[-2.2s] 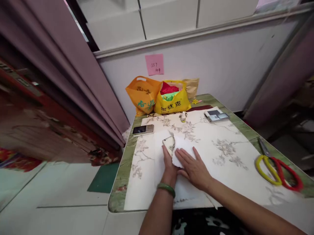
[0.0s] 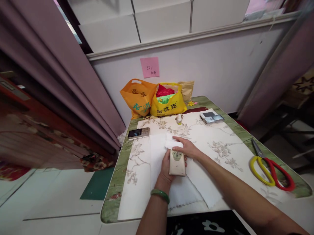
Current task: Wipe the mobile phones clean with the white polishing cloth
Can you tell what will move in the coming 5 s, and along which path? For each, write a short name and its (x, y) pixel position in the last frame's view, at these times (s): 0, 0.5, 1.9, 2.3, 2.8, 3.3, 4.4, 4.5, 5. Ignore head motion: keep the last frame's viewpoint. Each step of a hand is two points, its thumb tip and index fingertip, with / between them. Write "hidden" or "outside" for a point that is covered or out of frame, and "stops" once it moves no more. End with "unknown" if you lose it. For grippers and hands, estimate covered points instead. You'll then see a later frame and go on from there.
white and gold smartphone: (177, 161) (175, 147) (172, 154) (167, 153) (173, 157) (166, 153) (170, 152) (168, 151) (167, 150)
white polishing cloth: (189, 176) (188, 175) (185, 177) (183, 179) (187, 177) (184, 180) (186, 179) (185, 179) (188, 175)
left hand: (171, 148)/(182, 152) (162, 146)/(179, 145) (168, 148)/(171, 147) (162, 149)/(165, 149) (170, 149)/(172, 149) (160, 150)/(164, 150) (169, 150)/(173, 149) (165, 150)/(169, 149) (162, 150)/(165, 147)
right hand: (173, 148)/(172, 143) (183, 135)/(181, 141) (174, 138)/(175, 143) (177, 153)/(179, 159) (174, 138)/(175, 144) (180, 155)/(183, 162) (176, 139)/(175, 145) (174, 145)/(176, 152) (189, 138)/(184, 143)

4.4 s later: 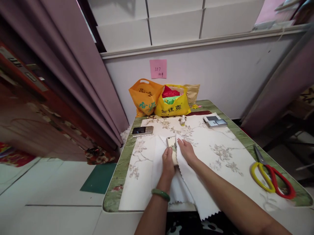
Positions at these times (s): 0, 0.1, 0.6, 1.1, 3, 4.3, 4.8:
white and gold smartphone: (173, 150) (171, 149) (170, 148) (172, 148) (186, 154) (173, 144) (178, 149)
white polishing cloth: (186, 178) (186, 177) (189, 173) (186, 169) (194, 162) hidden (189, 162)
left hand: (173, 148)/(175, 148) (168, 148)/(171, 147) (165, 148)/(168, 145) (170, 147)/(170, 144) (187, 144)/(186, 149) (171, 139)/(172, 137) unknown
right hand: (179, 139)/(178, 145) (177, 144)/(178, 151) (192, 138)/(187, 143) (192, 134)/(183, 138) (187, 138)/(182, 141) unknown

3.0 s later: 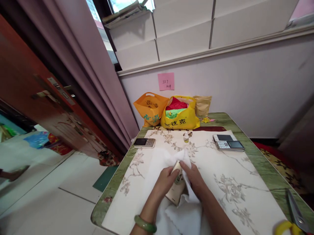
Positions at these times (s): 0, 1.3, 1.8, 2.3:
white and gold smartphone: (177, 183) (165, 167) (169, 175) (172, 183)
white polishing cloth: (186, 196) hidden (174, 197) (185, 204)
left hand: (180, 171)/(180, 176) (162, 162)/(166, 158) unknown

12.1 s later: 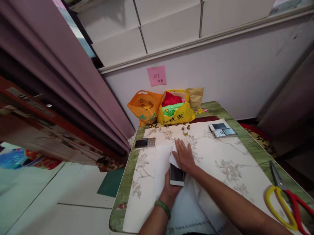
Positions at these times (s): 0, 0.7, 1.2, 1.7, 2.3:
white and gold smartphone: (177, 172) (176, 166) (172, 163) (171, 176) (178, 163)
white polishing cloth: (189, 189) (194, 186) (194, 183) (197, 184) (204, 186)
left hand: (174, 163)/(179, 159) (174, 162)/(177, 157) (170, 160)/(174, 153) (169, 173)/(174, 164) (175, 161)/(180, 154)
right hand: (175, 153)/(177, 142) (191, 142)/(189, 142) (212, 173)/(220, 180) (225, 187)/(236, 201) (220, 154)/(223, 152)

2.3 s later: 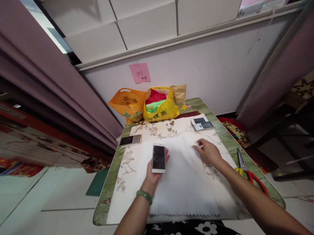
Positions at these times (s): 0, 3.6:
white and gold smartphone: (158, 158) (161, 169)
white polishing cloth: (182, 176) (166, 177)
left hand: (156, 157)/(160, 150) (161, 159)/(164, 159)
right hand: (195, 146)/(199, 145) (157, 158)/(152, 150)

